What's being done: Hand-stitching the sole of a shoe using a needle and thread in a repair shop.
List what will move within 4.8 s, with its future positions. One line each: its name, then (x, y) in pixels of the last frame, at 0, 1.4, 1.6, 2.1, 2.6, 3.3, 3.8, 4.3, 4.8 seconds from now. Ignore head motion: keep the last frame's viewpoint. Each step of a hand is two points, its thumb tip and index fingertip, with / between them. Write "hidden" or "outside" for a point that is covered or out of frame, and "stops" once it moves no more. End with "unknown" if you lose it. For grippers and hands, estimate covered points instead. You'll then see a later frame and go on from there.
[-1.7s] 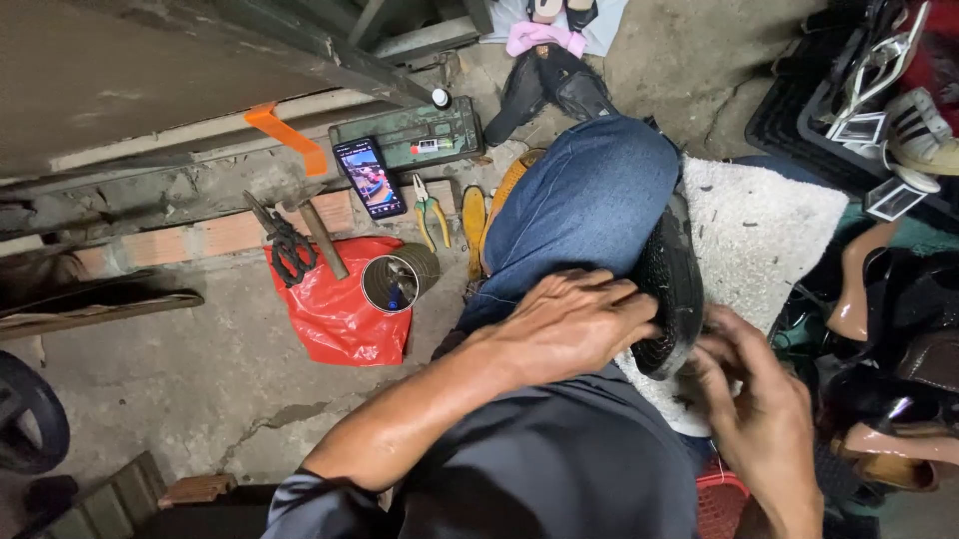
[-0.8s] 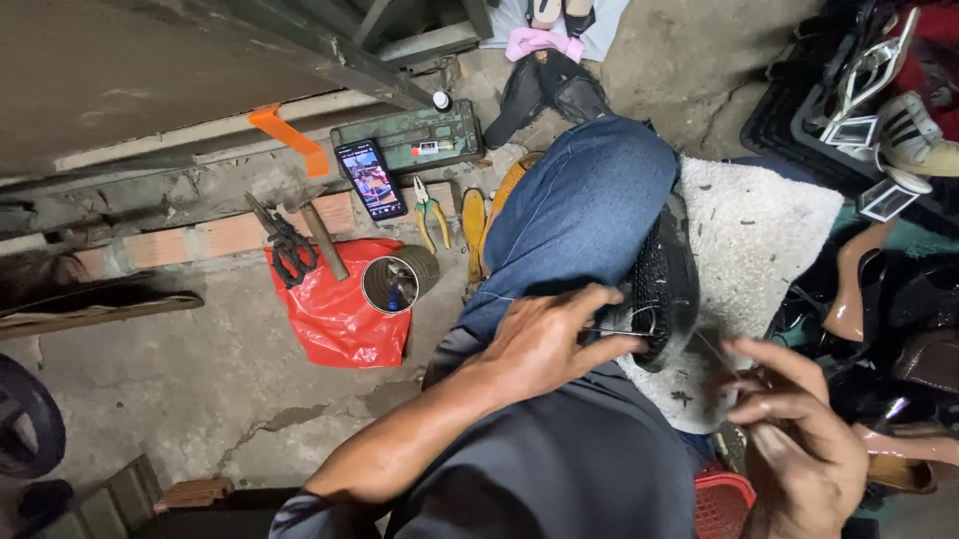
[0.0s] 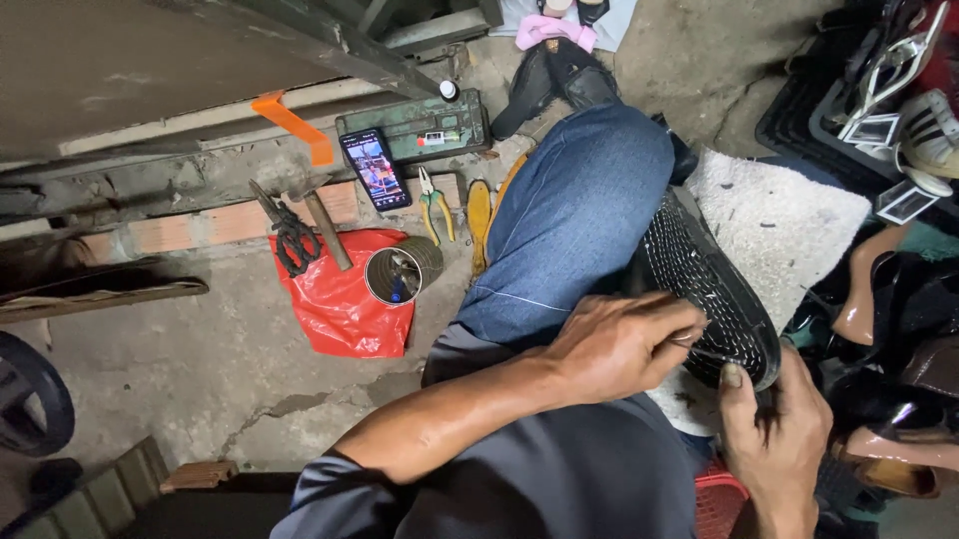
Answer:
stitching awl needle: (674, 343) (677, 336) (674, 337) (454, 313) (317, 298) (678, 382) stops
white thread: (536, 304) (543, 303) (533, 303) (603, 318) (531, 310) (548, 316) (537, 315) (527, 316) (528, 317)
left hand: (683, 337)/(687, 336) (692, 320)/(690, 322) (680, 334)/(678, 330) (575, 393)/(546, 383) (325, 294)/(316, 295) (696, 357)/(687, 361) (648, 365)/(712, 339) (658, 372)/(711, 333) (662, 375)/(713, 336)
right hand: (734, 369)/(747, 351) (762, 362)/(748, 389) (752, 362)/(742, 387) (758, 366)/(755, 390) (754, 361)/(758, 401) (738, 370)/(739, 389) (821, 359)/(850, 348) (774, 369)/(762, 374) (735, 395)/(754, 345)

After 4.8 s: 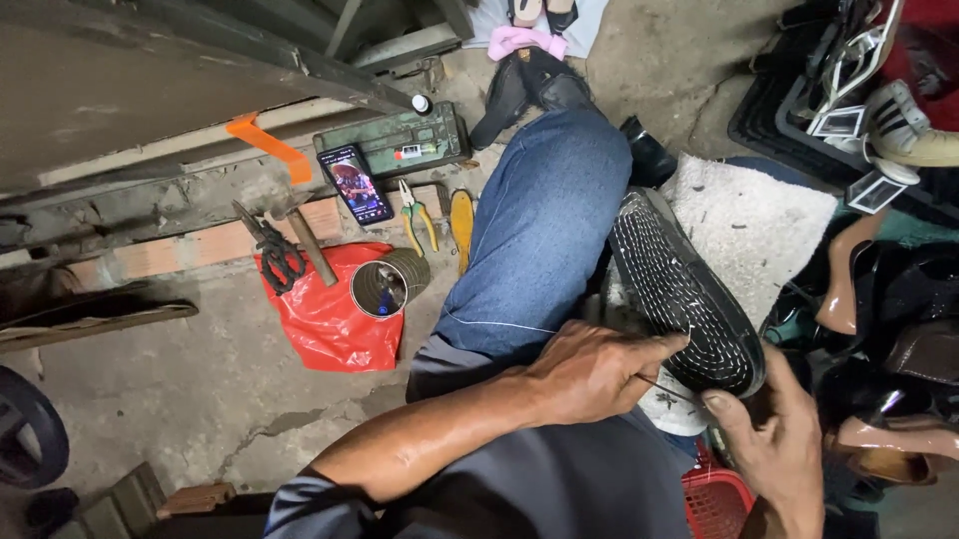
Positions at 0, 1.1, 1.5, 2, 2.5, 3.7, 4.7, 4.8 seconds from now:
black shoe with white-stitched sole: (685, 293) (681, 287) (685, 286) (687, 285) (676, 286) (658, 287) (650, 286) (645, 285)
stitching awl needle: (653, 383) (624, 349) (613, 336) (636, 335) hidden hidden hidden (610, 323)
white thread: (506, 325) (496, 323) (521, 323) (525, 323) (488, 324) (482, 323) (686, 347) (680, 345)
left hand: (641, 376)/(688, 335) (604, 351)/(643, 319) (610, 376)/(677, 342) (644, 353)/(701, 345) (608, 364)/(683, 334) (604, 332)/(628, 326) (635, 351)/(610, 331) (626, 351)/(587, 320)
right hand: (713, 392)/(731, 341) (735, 370)/(722, 385) (728, 368)/(731, 407) (727, 371)/(711, 393) (686, 370)/(718, 392) (684, 352)/(696, 352) (701, 369)/(719, 324) (692, 365)/(707, 327)

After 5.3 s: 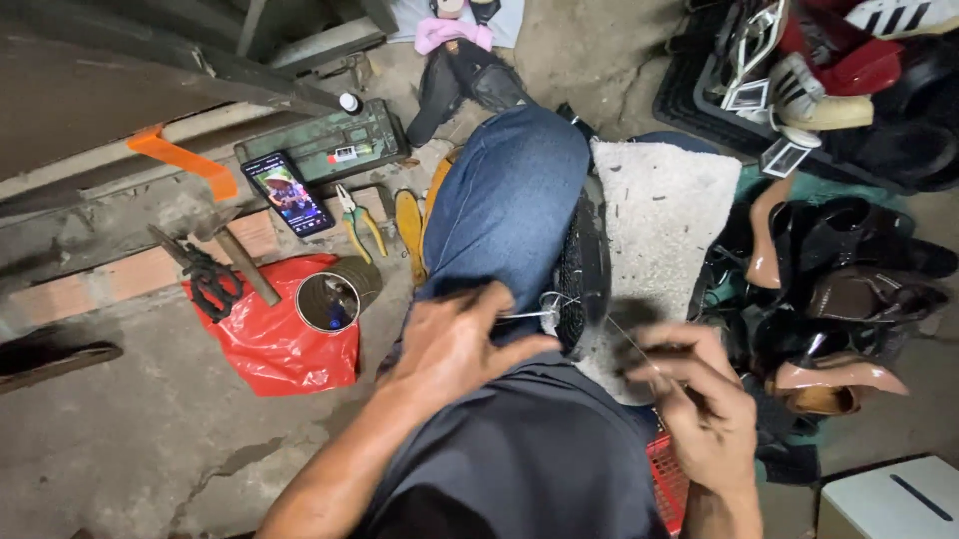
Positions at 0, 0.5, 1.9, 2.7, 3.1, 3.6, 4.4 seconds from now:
black shoe with white-stitched sole: (581, 262) (617, 268) (624, 264) (620, 270) (625, 262) stops
stitching awl needle: (517, 316) (548, 315) hidden hidden (611, 364) (618, 370) (635, 351)
white thread: (557, 304) (602, 308) (627, 319) (525, 298) (468, 295) stops
left hand: (553, 347)/(509, 308) (550, 318)/(539, 312) (619, 401)/(610, 401) (405, 284)/(413, 273) (614, 337)/(615, 350) (603, 337)/(633, 322) (631, 327)/(622, 344)
right hand: (661, 377)/(631, 374) (658, 346)/(681, 304) (681, 343)/(668, 338) (672, 354)/(661, 342) (662, 353)/(665, 347) (809, 327)/(781, 330) (658, 354)/(669, 361)

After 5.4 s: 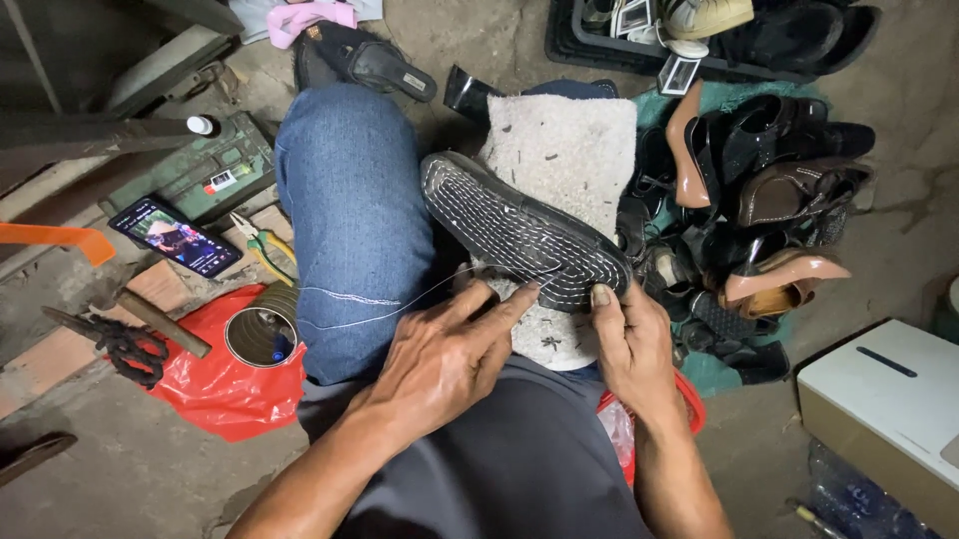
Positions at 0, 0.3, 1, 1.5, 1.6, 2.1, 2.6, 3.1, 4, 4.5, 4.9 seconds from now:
black shoe with white-stitched sole: (523, 232) (523, 233) (524, 232) (480, 240) (478, 239) (476, 242) (469, 237) (470, 240) (455, 241) (496, 237) (509, 229)
stitching awl needle: (468, 281) hidden hidden hidden hidden hidden (458, 289) (455, 292) (387, 321) (486, 289) (491, 340)
white thread: (375, 310) (362, 312) (354, 309) (349, 284) (341, 286) (569, 327) (518, 302) (497, 291) (430, 286) (354, 305) (362, 308)
left hand: (497, 325)/(540, 290) (502, 335)/(534, 295) (522, 312)/(562, 271) (447, 310)/(479, 278) (453, 306)/(458, 308) (463, 293)/(456, 303) (467, 313)/(447, 305) (466, 311)/(440, 299) (411, 319)/(418, 311) (496, 298)/(495, 274) (508, 350)/(508, 346)
right hand: (606, 293)/(597, 316) (576, 300)/(591, 315) (568, 302)/(594, 310) (619, 251)/(640, 237) (592, 259)/(601, 228) (593, 333)/(565, 339) (528, 328)/(526, 272) (511, 320)/(520, 265) (538, 370)/(551, 358) (546, 315)/(569, 262) (575, 304)/(567, 299)

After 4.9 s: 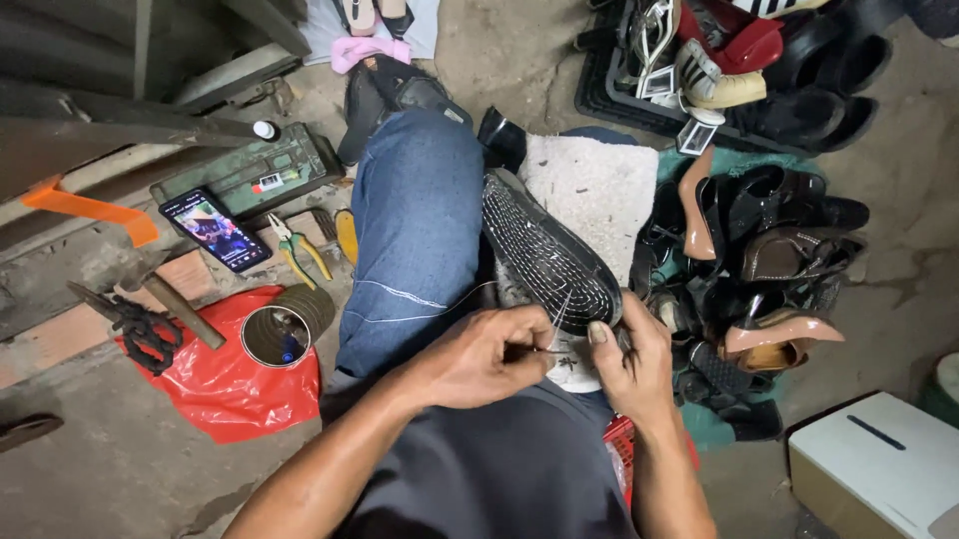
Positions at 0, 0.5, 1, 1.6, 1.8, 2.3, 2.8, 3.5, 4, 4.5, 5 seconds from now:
stitching awl needle: (527, 349) (537, 302) (568, 322) (128, 359) (166, 344) (570, 362) (576, 363) (585, 356) (510, 289) (507, 289) (517, 286)
white thread: (412, 305) (409, 303) (407, 303) (387, 315) (418, 310) (425, 306) (425, 307) (420, 306) (434, 299) (427, 304) (421, 301)
left hand: (542, 360)/(544, 356) (540, 298)/(550, 293) (558, 301)/(553, 312) (150, 373)/(168, 375) (165, 361)/(136, 337) (558, 331)/(572, 324) (554, 330)/(580, 312) (555, 349)/(587, 296) (522, 340)/(575, 290) (534, 343)/(579, 292) (522, 346)/(576, 295)
right hand: (603, 326)/(595, 322) (608, 325)/(604, 334) (607, 326)/(600, 328) (617, 319)/(603, 324) (610, 327)/(600, 326) (605, 329)/(619, 348) (768, 329)/(757, 317) (605, 330)/(639, 352) (624, 319)/(608, 299) (624, 320)/(610, 291) (600, 323)/(612, 337)

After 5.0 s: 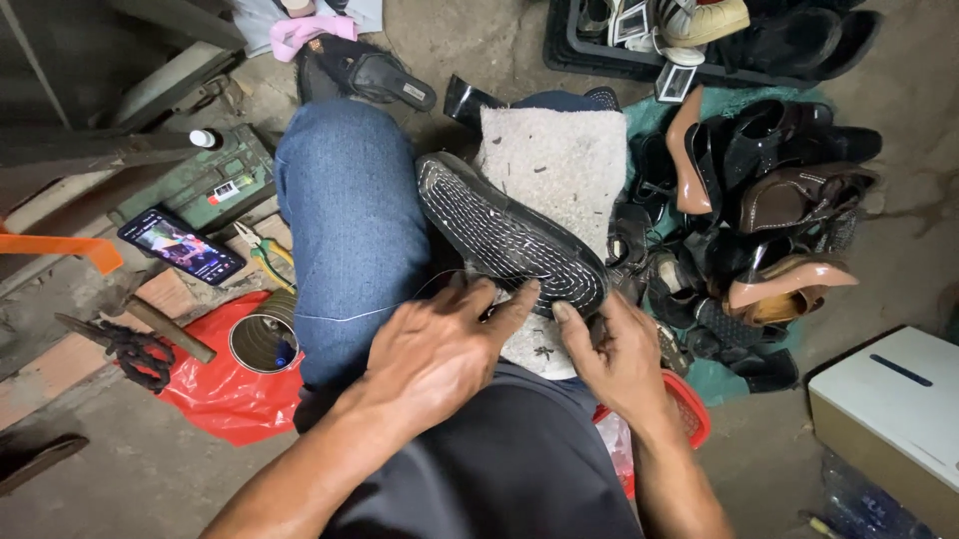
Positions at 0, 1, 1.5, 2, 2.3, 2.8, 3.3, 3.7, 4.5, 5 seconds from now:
black shoe with white-stitched sole: (509, 235) (497, 248) (466, 240) (480, 239) (479, 254) (464, 261) (464, 261) (464, 261) (523, 230) (524, 227)
stitching awl needle: (470, 281) hidden hidden hidden hidden (319, 274) (402, 306) (382, 325) (454, 254) (478, 291)
white thread: (367, 311) hidden hidden hidden hidden (420, 265) (423, 281) (425, 295) (517, 248) (527, 259)
left hand: (482, 345)/(534, 284) (487, 329)/(517, 280) (453, 286)/(441, 298) (447, 274)/(444, 288) (462, 274)/(460, 280) (341, 272)/(285, 302) (449, 287)/(451, 281) (423, 311)/(396, 327) (496, 239)/(486, 242) (499, 270)/(518, 269)
right hand: (563, 313)/(579, 324) (553, 320)/(551, 294) (504, 312)/(499, 293) (516, 250)/(502, 235) (496, 282)/(492, 224) (508, 279)/(499, 248) (542, 331)/(522, 322) (456, 330)/(473, 277) (556, 280)/(564, 249) (558, 273)/(570, 258)

